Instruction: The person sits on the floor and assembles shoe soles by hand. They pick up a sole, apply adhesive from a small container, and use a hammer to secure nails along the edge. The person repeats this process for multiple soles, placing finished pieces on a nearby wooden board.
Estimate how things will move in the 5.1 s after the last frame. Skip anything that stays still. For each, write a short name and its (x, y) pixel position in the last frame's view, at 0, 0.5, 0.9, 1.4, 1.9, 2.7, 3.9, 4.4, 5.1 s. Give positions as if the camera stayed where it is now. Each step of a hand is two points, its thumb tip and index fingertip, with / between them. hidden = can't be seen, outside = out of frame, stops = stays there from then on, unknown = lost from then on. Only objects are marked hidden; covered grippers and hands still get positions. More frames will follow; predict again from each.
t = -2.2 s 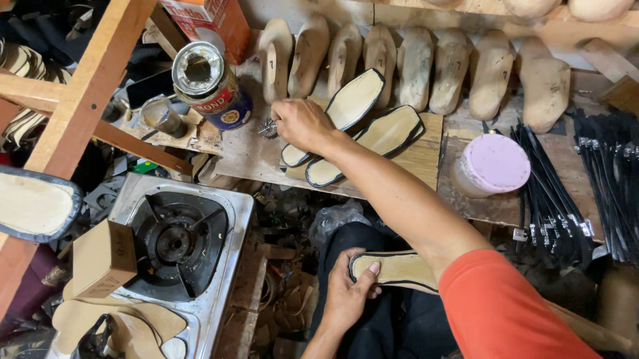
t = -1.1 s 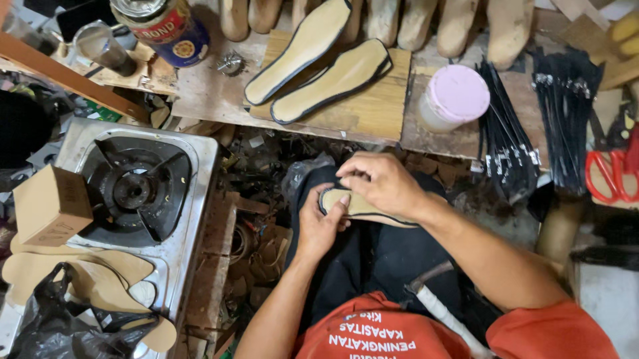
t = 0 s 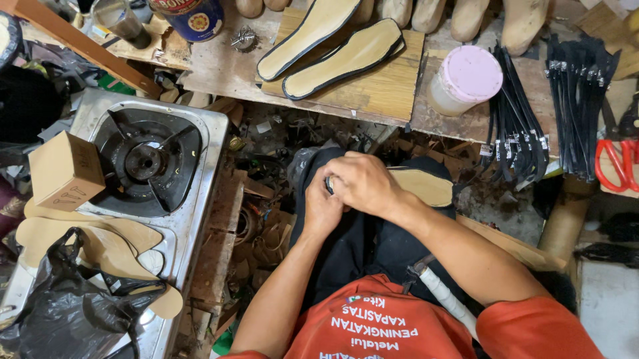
tan insole with black edging: (401, 183) (388, 183) (390, 187) (395, 183) (392, 184) (404, 183) (408, 185) (404, 183) (379, 181)
wooden shoe last: hidden (366, 197) (385, 202) (370, 197) hidden hidden hidden hidden hidden
hammer with white-wrapped handle: (437, 287) (437, 287) (438, 279) (399, 211) (359, 196) (335, 150) (347, 141) (371, 157) (390, 192)
left hand: (344, 182)/(341, 170) (351, 178)/(340, 167) (353, 178)/(341, 167) (352, 179)/(342, 167) (349, 178)/(342, 163) (339, 186)/(339, 151) (351, 182)/(337, 157) stops
right hand: (333, 181)/(331, 175) (379, 212)/(379, 197) (439, 297)/(441, 261) (383, 230)/(386, 206) (368, 221)/(369, 200) (333, 175)/(341, 131) (336, 175)/(348, 131) (361, 185)/(371, 149) (376, 216)/(386, 183)

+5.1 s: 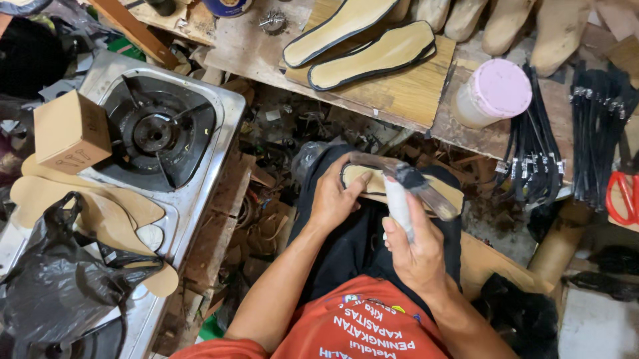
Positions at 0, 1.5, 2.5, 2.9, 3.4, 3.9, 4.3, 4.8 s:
tan insole with black edging: (391, 185) (418, 191) (383, 183) (407, 189) (406, 191) (403, 191) (404, 205) (415, 243)
wooden shoe last: hidden hidden (374, 198) (374, 199) (373, 199) (372, 200) (396, 187) (424, 218)
hammer with white-wrapped handle: (399, 197) (346, 143) (403, 200) (401, 215) (376, 194) (407, 229) (437, 296) (418, 285)
left hand: (367, 178)/(351, 155) (360, 185)/(347, 151) (364, 180)/(347, 155) (362, 181)/(350, 154) (361, 181)/(349, 154) (361, 183)/(350, 159) (358, 199)/(352, 183) (377, 263)/(377, 231)
right hand: (387, 220)/(402, 188) (345, 171)/(355, 133) (387, 224)/(398, 192) (384, 228)/(391, 208) (381, 223)/(386, 197) (407, 254)/(411, 231) (441, 307)/(457, 278) (435, 251)/(454, 217)

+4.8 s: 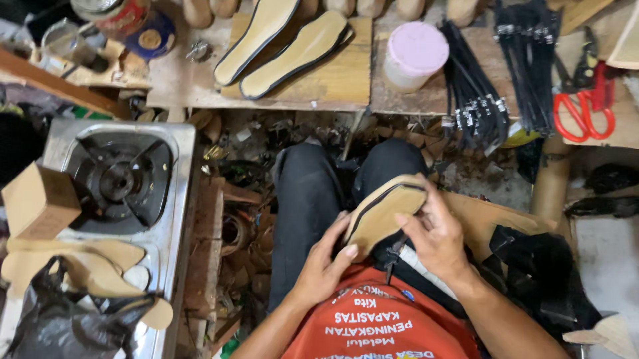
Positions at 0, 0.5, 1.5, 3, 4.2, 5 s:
tan insole with black edging: (382, 214) (373, 230) (357, 211) (360, 208) (365, 217) (364, 216)
wooden shoe last: (384, 188) (377, 202) hidden hidden hidden hidden
left hand: (353, 243)/(348, 214) (368, 228)/(367, 200) (350, 179)/(355, 172) (353, 176)/(357, 171) (369, 184)/(368, 174) (366, 190)/(367, 186)
right hand: (400, 216)/(411, 180) (384, 234)/(393, 193) (223, 51)/(219, 45) (229, 27)/(228, 18) (382, 182)/(381, 173) (400, 223)/(404, 208)

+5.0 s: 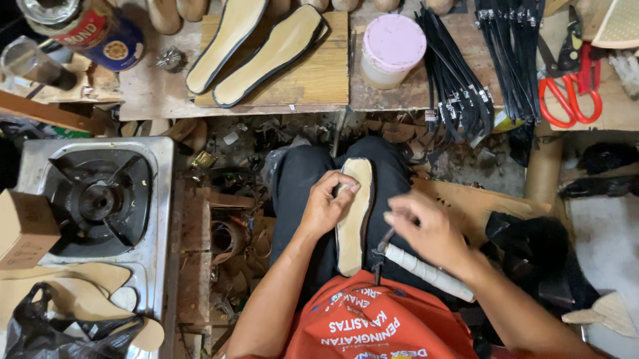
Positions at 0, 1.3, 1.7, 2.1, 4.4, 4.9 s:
hammer with white-wrapped handle: (414, 267) (423, 224) (412, 225) (418, 252) hidden hidden
left hand: (353, 190)/(353, 186) (362, 196)/(350, 173) (362, 195)/(348, 169) (355, 195)/(340, 168) unknown
right hand: (389, 222)/(391, 206) (403, 233)/(405, 225) (393, 228)/(399, 219) (425, 271)/(416, 244) unknown

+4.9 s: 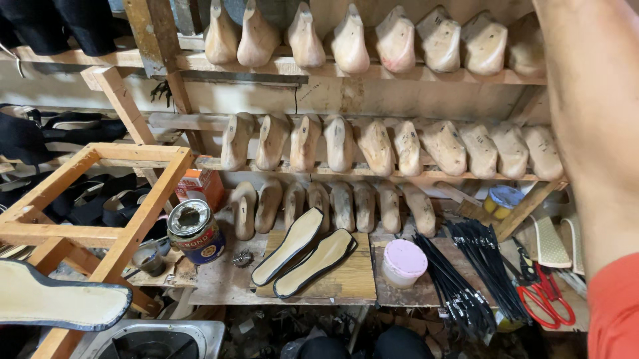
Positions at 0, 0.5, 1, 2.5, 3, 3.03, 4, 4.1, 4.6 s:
wooden shoe last: hidden hidden (362, 323) outside outside outside outside outside outside
tan insole with black edging: (289, 246) (289, 246) (289, 246) (327, 255) outside outside outside stops
left hand: (372, 357)/(362, 340) outside/(362, 346) outside/(346, 324) (298, 298)/(292, 272) outside outside outside outside outside

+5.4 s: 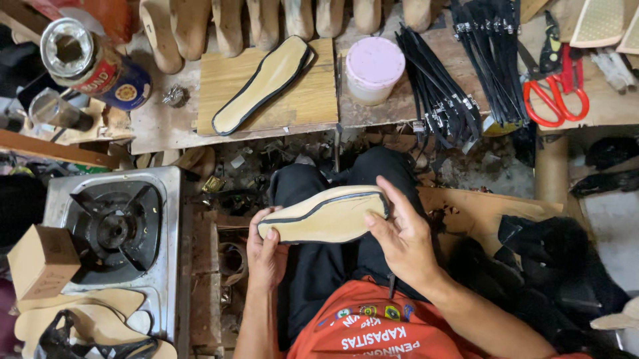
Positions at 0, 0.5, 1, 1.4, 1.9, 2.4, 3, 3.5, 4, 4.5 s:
wooden shoe last: (319, 197) (328, 189) (329, 186) (331, 186) (333, 182) (327, 182) (330, 181) (332, 181) stops
tan insole with black edging: (324, 219) (344, 203) (342, 198) (340, 200) (341, 197) (334, 197) (335, 198) (338, 197) (337, 197) (341, 193)
left hand: (273, 230)/(269, 210) (293, 211)/(286, 196) (312, 199)/(301, 185) (313, 198)/(302, 185) (310, 200)/(297, 188) (309, 200)/(297, 187) (310, 199)/(297, 187) (310, 199)/(299, 187) (310, 198)/(299, 187) (308, 194)/(299, 183)
right hand: (369, 218)/(378, 181) (390, 194)/(397, 168) (345, 218)/(343, 200) (327, 197)/(331, 181) (198, 86)/(197, 79) (196, 82)/(189, 85) (199, 87)/(186, 93) (195, 101)/(188, 96) (188, 103)/(193, 99) (200, 104)/(209, 109)

